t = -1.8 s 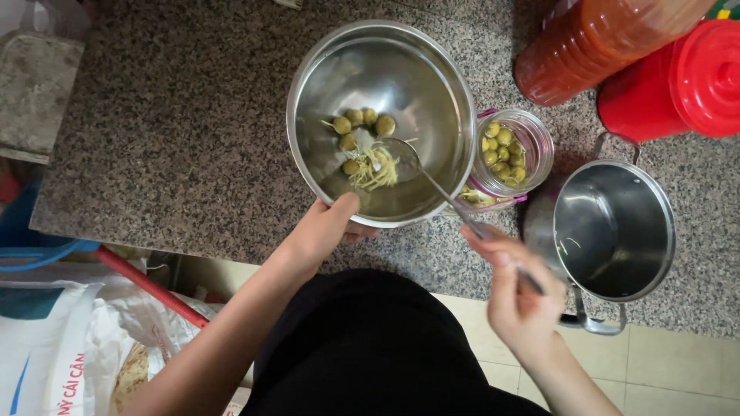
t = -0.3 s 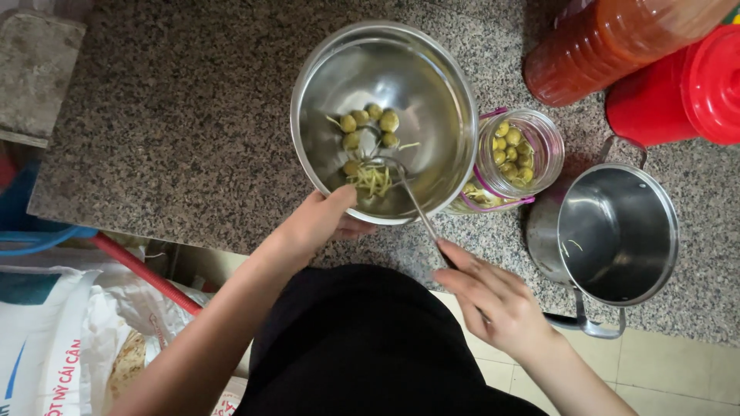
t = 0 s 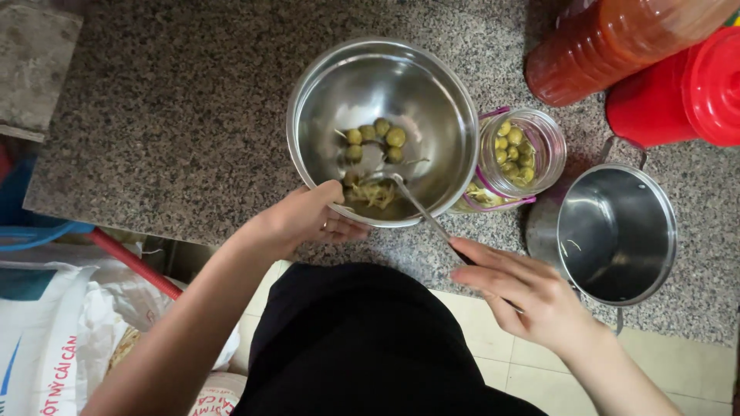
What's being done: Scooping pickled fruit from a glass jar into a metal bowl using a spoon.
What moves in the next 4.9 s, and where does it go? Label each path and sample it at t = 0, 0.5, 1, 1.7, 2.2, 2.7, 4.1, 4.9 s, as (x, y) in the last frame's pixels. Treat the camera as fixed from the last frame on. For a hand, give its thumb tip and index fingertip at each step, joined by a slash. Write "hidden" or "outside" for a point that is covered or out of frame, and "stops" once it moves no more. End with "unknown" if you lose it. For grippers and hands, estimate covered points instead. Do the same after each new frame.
stainless steel mixing bowl: (383, 132) (395, 140) (396, 140) (382, 145) (350, 138) (472, 160) (488, 167) (461, 184)
long metal slotted spoon: (432, 223) (438, 219) (438, 221) (431, 200) (500, 181) outside outside (695, 193)
clump of pale yellow ginger shreds: (372, 193) (377, 207) (367, 203) (331, 178) (388, 131) (574, 73) (663, 244) (663, 244)
left hand: (340, 195)/(366, 209) (347, 202)/(370, 219) (354, 189)/(352, 200) (319, 192)/(331, 209) (311, 196)/(342, 224) (409, 219)/(431, 246) (468, 223)/(474, 237) (444, 238)/(430, 246)
right hand: (477, 286)/(458, 271) (489, 284)/(476, 272) (472, 253)/(457, 247) (508, 204)/(495, 199) (591, 213)/(578, 201) outside outside (730, 206)/(709, 190)

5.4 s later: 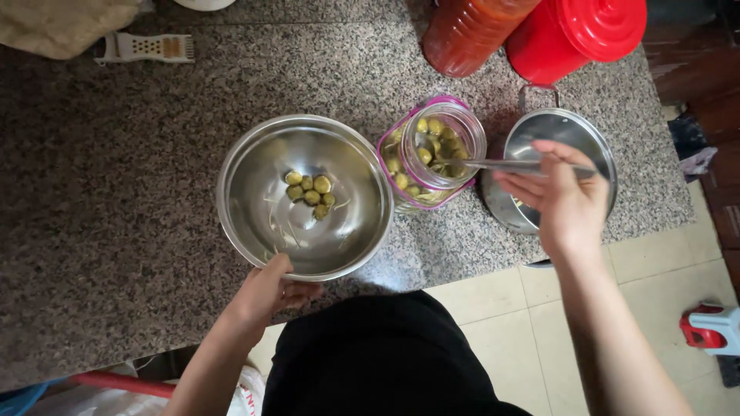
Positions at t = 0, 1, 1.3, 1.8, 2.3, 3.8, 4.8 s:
stainless steel mixing bowl: (305, 198) (304, 184) (303, 185) (301, 183) (271, 171) (315, 158) (325, 147)
long metal slotted spoon: (509, 165) (516, 184) (526, 183) (532, 191) (541, 193) (534, 201) (417, 199)
left hand: (286, 264)/(314, 273) (280, 255)/(309, 262) (280, 257)/(307, 261) (277, 257)/(304, 261) (254, 251)/(283, 251) (285, 242)/(306, 240) (295, 232)/(313, 230)
right hand: (555, 157)/(540, 143) (573, 194)/(569, 184) (604, 200)/(601, 189) (616, 212)/(613, 204) (622, 219)/(622, 209) (612, 230)/(610, 216) (468, 266)/(457, 264)

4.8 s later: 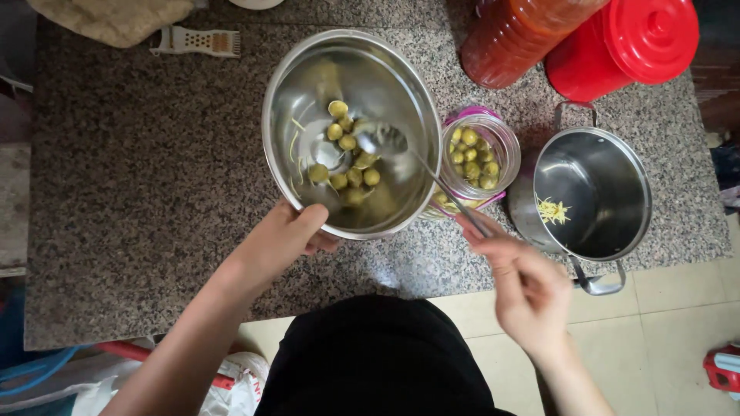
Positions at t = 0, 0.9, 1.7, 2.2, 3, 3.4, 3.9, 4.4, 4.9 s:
stainless steel mixing bowl: (351, 134) (352, 118) (340, 111) (341, 107) (335, 104) (335, 104) (334, 103) (344, 105) (331, 107)
long metal slotted spoon: (442, 185) (492, 197) (537, 173) (545, 172) (543, 172) (562, 168) (585, 187) (437, 171) (570, 199)
left hand: (320, 216)/(337, 216) (314, 202)/(334, 210) (301, 199)/(323, 209) (297, 194)/(319, 206) (294, 191)/(316, 200) (293, 190)/(314, 200) (291, 192)/(313, 200) (299, 192)/(323, 204) (289, 195)/(315, 207)
right hand: (492, 253)/(480, 249) (488, 254)/(476, 225) (595, 170)/(573, 158) (610, 168)/(591, 157) (609, 172)/(591, 159) (634, 175)/(617, 164) (668, 210)/(659, 200) (476, 249)/(463, 237) (625, 245)/(618, 228)

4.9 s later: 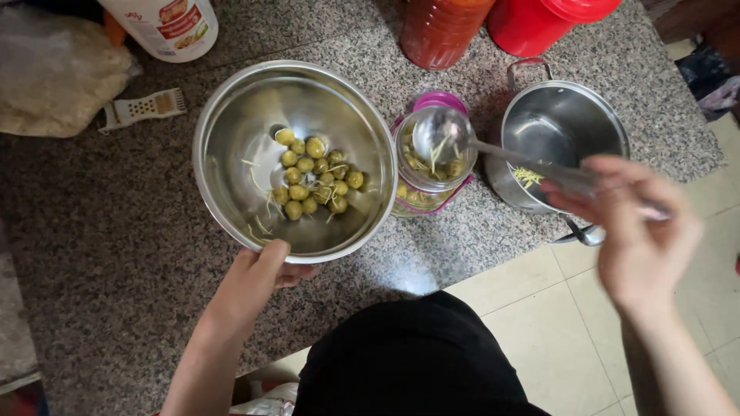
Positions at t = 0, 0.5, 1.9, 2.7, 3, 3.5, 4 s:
stainless steel mixing bowl: (295, 161) (295, 158) (303, 159) (299, 162) (307, 157) (313, 157) (306, 158)
long metal slotted spoon: (534, 165) (459, 167) (503, 176) (542, 157) (555, 160) (396, 184) (557, 143)
left hand: (282, 250)/(312, 252) (282, 247)/(309, 251) (289, 246)/(315, 245) (288, 249)/(314, 248) (292, 245)/(316, 244) stops
right hand: (603, 191)/(588, 177) (482, 214)/(460, 192) (554, 172)/(527, 159) (623, 154)/(606, 141) (645, 168)/(626, 147) (455, 234)/(439, 229) (682, 157)/(662, 135)

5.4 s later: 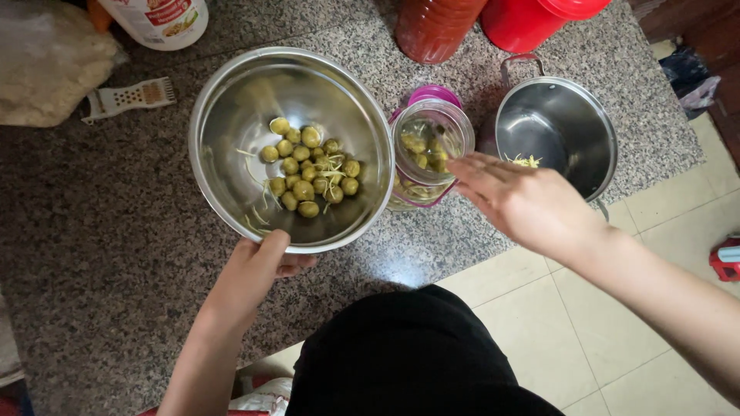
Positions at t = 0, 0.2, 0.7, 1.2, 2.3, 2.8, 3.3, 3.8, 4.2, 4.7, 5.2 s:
stainless steel mixing bowl: (291, 149) (292, 150) (290, 149) (283, 149) (277, 155) (280, 152) (291, 142) (293, 138) (303, 141) (305, 139) (298, 131)
long metal slotted spoon: (445, 162) (451, 156) (466, 156) (484, 155) (473, 173) (496, 162) (524, 175) (521, 177) (531, 171) (416, 191) (507, 186)
left hand: (282, 238)/(304, 237) (284, 234)/(283, 224) (283, 236)/(284, 228) (277, 241)/(303, 242) (272, 244)/(299, 243) (270, 243)/(296, 240) (278, 235)/(305, 235) (277, 229)/(305, 232) (283, 229)/(310, 230) (285, 228)/(312, 229) (283, 225)/(304, 216)
right hand: (472, 187)/(459, 163) (473, 179)/(463, 167) (505, 140)/(485, 139) (527, 132)/(497, 140) (510, 169)/(481, 162) (562, 165)/(536, 156) (598, 182)/(569, 169) (593, 186)/(566, 173) (609, 199)/(583, 184) (476, 223)/(458, 213) (559, 217)/(549, 191)

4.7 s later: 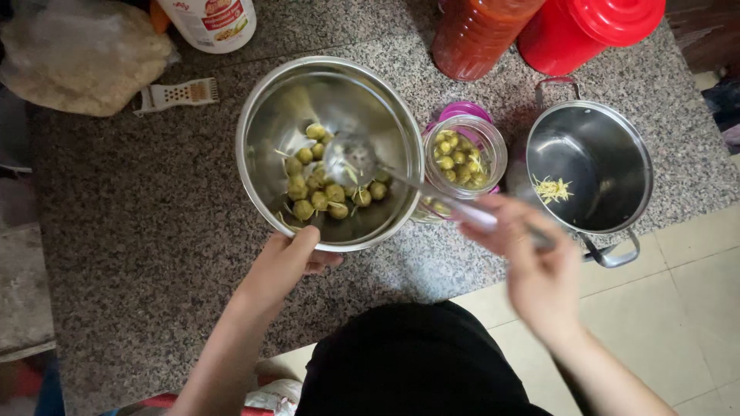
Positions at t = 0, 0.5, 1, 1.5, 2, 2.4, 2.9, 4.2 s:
stainless steel mixing bowl: (330, 153) (324, 145) (314, 139) (297, 132) (302, 122) (302, 118) (298, 120) (297, 114)
long metal slotted spoon: (439, 196) (529, 189) (467, 161) (477, 145) (498, 155) (512, 161) (529, 156) (545, 152)
left hand: (313, 238)/(337, 238) (311, 234)/(330, 225) (309, 225)/(304, 217) (293, 226)/(309, 213) (292, 212)/(311, 205) (292, 209)/(311, 201) (290, 212)/(310, 206) (289, 207)/(306, 194)
right hand: (500, 225)/(482, 216) (584, 217)/(572, 191) (487, 196)/(467, 177) (516, 136)/(492, 135) (544, 147)/(519, 143) (578, 160)/(553, 151) (605, 156)/(574, 147) (632, 157)/(605, 146)

